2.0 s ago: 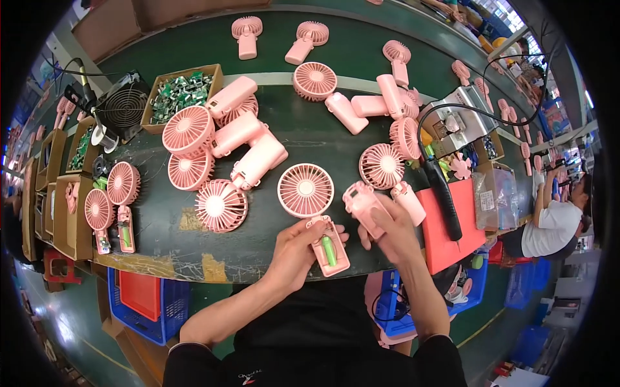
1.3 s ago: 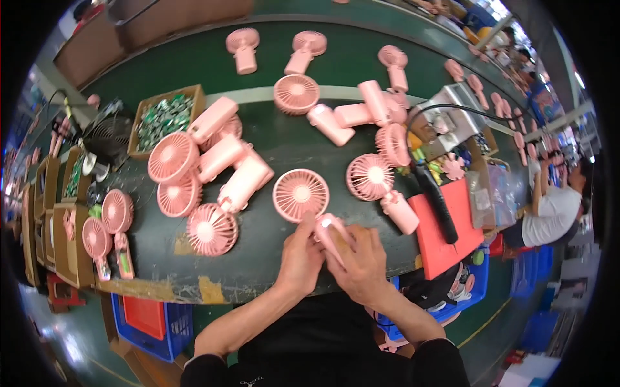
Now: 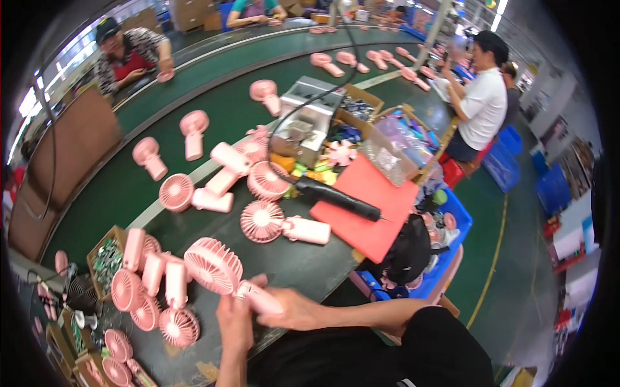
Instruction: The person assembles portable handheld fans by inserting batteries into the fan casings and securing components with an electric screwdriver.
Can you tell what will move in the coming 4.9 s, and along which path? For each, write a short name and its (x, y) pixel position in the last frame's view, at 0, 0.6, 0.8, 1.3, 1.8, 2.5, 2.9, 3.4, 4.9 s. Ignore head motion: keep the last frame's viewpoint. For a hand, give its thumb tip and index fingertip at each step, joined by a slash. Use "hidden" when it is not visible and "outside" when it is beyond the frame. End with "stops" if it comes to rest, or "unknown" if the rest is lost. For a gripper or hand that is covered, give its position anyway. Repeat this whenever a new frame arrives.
pink handheld fan: (232, 279) (246, 278) (246, 280) (246, 281) (246, 282) (249, 281) (253, 279) (259, 271) (234, 252)
pink fan handle cover: (262, 298) hidden hidden hidden hidden hidden hidden hidden (249, 281)
black electric screwdriver: (337, 198) (336, 191) (330, 190) (253, 231) (252, 249) (250, 276) (244, 275) (251, 272) (322, 193)
left hand: (244, 297)/(245, 279) (265, 298)/(256, 278) (266, 299)/(255, 280) (266, 299)/(256, 282) (267, 299)/(255, 284) (271, 300)/(259, 285) (273, 299)/(262, 284) (279, 302)/(267, 282) (262, 290)/(220, 266)
right hand: (263, 329)/(262, 314) (341, 200)/(337, 176) (332, 173)/(311, 166) (280, 215)/(227, 191) (278, 260)/(237, 209) (238, 310)/(230, 257) (237, 306)/(234, 235) (217, 317)/(213, 283) (242, 282)/(236, 270)

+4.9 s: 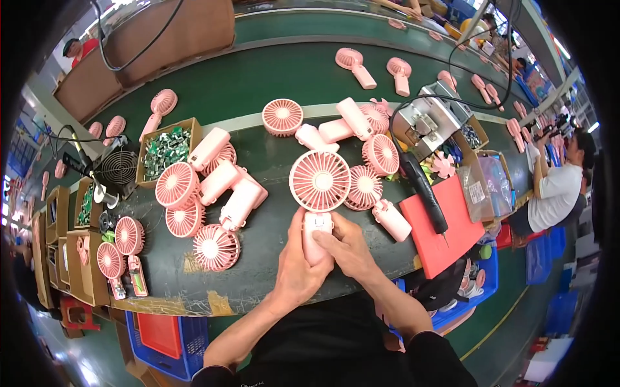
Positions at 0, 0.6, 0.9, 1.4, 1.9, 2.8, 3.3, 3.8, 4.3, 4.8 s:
pink handheld fan: (319, 203) (332, 188) (354, 145) (402, 72) stops
pink fan handle cover: (318, 237) (308, 212) (301, 164) (320, 91) stops
black electric screwdriver: (424, 193) (424, 193) (424, 193) (424, 193) (424, 193) (422, 188) (399, 209) (386, 227) (394, 224) (387, 225)
pink handheld fan: (295, 127) (295, 127) (295, 127) (295, 127) (276, 130) (310, 223) (308, 222) (309, 224) (311, 225) (315, 225)
pink fan handle cover: (314, 138) (314, 138) (314, 138) (314, 138) (290, 161) hidden hidden hidden hidden hidden
left hand: (332, 253)/(303, 210) (303, 263)/(295, 241) (308, 267)/(300, 246) (309, 266)/(301, 246) (284, 246)/(279, 228) (327, 257)/(321, 233) (326, 255)/(319, 233) (328, 257)/(320, 232) (328, 256)/(322, 231) (331, 258)/(326, 235)
right hand: (317, 235)/(314, 221) (329, 210)/(323, 201) (342, 153)/(331, 156) (306, 107)/(320, 91) (274, 151)/(274, 139) (434, 167)/(417, 154) (451, 263)/(407, 146) (351, 247)/(367, 199) (364, 235)/(375, 196) (361, 237)/(370, 185)

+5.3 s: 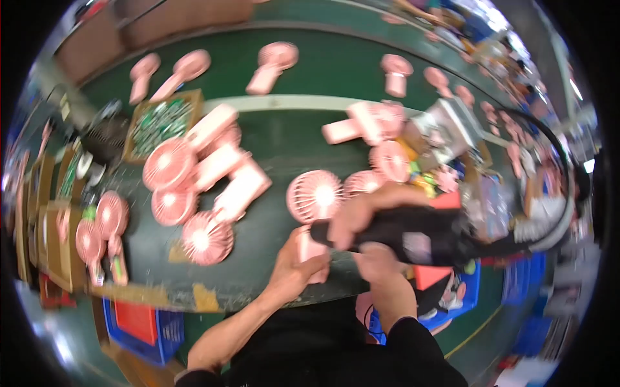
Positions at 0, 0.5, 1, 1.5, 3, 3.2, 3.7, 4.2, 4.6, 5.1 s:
black electric screwdriver: (397, 235) (427, 196) stops
pink handheld fan: (314, 218) (294, 219) (309, 251) (298, 255) (292, 260) (282, 265) (274, 279) (264, 269) (281, 244) (286, 233)
pink fan handle cover: hidden hidden (287, 254) (280, 260) (283, 196) (283, 196) (283, 202) (314, 231) (316, 235) (319, 228)
left hand: (325, 257)/(319, 229) (289, 259)/(288, 218) (282, 267)/(290, 234) (274, 272)/(275, 254) (294, 271)/(299, 271) (285, 277)/(289, 280) (277, 291)/(284, 294) (270, 283)/(280, 281) (289, 254)/(299, 247) (295, 246)/(304, 238)
right hand: (356, 250)/(377, 196) (375, 219)/(395, 176) (317, 274)/(315, 234) (318, 270)/(309, 246) (323, 261)/(298, 241) (332, 240)/(325, 213) (300, 204)/(292, 194) (340, 244)/(331, 232) (321, 231)/(317, 223) (341, 231)/(343, 232)

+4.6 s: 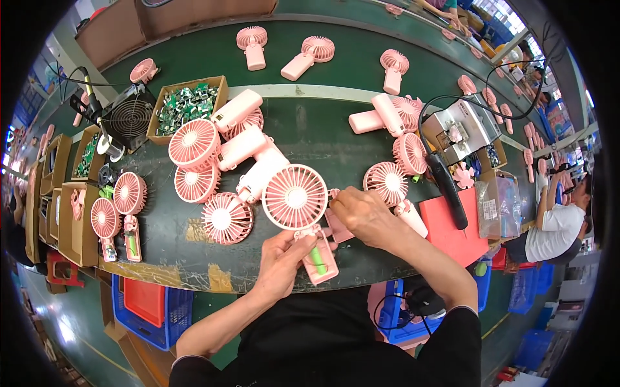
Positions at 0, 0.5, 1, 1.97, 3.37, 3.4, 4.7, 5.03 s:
pink handheld fan: (304, 224) (310, 214) (305, 221) (317, 222) (322, 222) (322, 221) (314, 222) (319, 237)
pink fan handle cover: (338, 221) (340, 215) (340, 215) (340, 215) (345, 243) (345, 243) (320, 250) (318, 270)
left hand: (311, 235)/(321, 230) (318, 229)/(326, 222) (312, 236)/(322, 227) (321, 239)/(329, 233) (314, 221)/(336, 224) (314, 221)/(337, 223) (329, 240)/(329, 224) (320, 258)/(321, 243)
right hand: (343, 217)/(340, 208) (364, 217)/(365, 217) (399, 359)/(402, 354) (436, 349)/(430, 354) (347, 255)/(353, 230) (345, 255)/(352, 231) (319, 279)/(321, 274) (314, 300)/(308, 289)

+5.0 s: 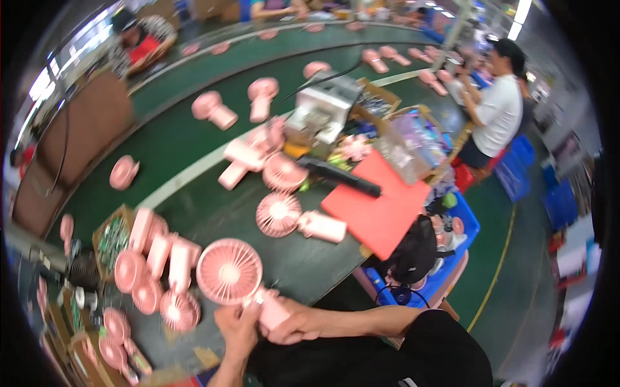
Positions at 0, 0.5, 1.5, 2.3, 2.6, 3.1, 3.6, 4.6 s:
black electric screwdriver: (339, 176) (339, 176) (297, 192) (235, 244) (219, 260) (233, 279) (318, 69) (249, 225)
pink handheld fan: (246, 287) (243, 260) (245, 265) (251, 260) (250, 259) (242, 240) (235, 262) (238, 261)
pink fan handle cover: (273, 310) (264, 283) hidden hidden hidden hidden hidden hidden
left hand: (256, 303)/(255, 290) (276, 290)/(259, 268) (267, 287)/(257, 269) (273, 286)/(265, 265) (274, 284)/(265, 265) (275, 296)/(269, 279) (254, 278)/(251, 267) (262, 277)/(255, 267)
right hand: (272, 336)/(265, 330) (268, 309)/(264, 278) (312, 143)/(270, 151) (280, 264)/(226, 201) (221, 298)/(214, 243) (209, 306)/(196, 266) (303, 50)/(309, 59) (271, 230)/(246, 180)

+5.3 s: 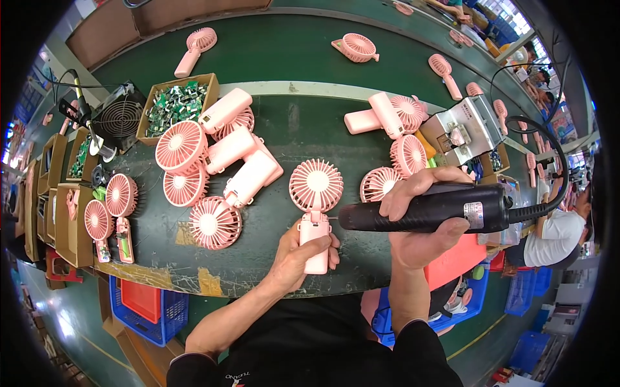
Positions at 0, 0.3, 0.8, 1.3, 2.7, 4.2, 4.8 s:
black electric screwdriver: (426, 210) (424, 211) (393, 224) (429, 209) hidden (452, 233) hidden
pink handheld fan: (315, 212) (314, 212) (317, 214) (323, 214) (343, 195) (348, 106) (373, 53)
pink fan handle cover: hidden hidden hidden hidden hidden (353, 123) (375, 68)
pink fan with open handle: (357, 47) (357, 47) (357, 47) (357, 47) (313, 14) (155, 222) (155, 222)
left hand: (329, 239)/(328, 227) (329, 240)/(328, 227) (326, 247)/(326, 234) (321, 237)/(322, 226) (346, 219)/(346, 223) (314, 226)/(306, 204) (308, 231)/(305, 218)
right hand: (469, 230)/(439, 166) (454, 233)/(428, 167) (339, 230)/(361, 199) (397, 201)/(407, 175) outside (364, 123)/(356, 147) (397, 175)/(409, 168)

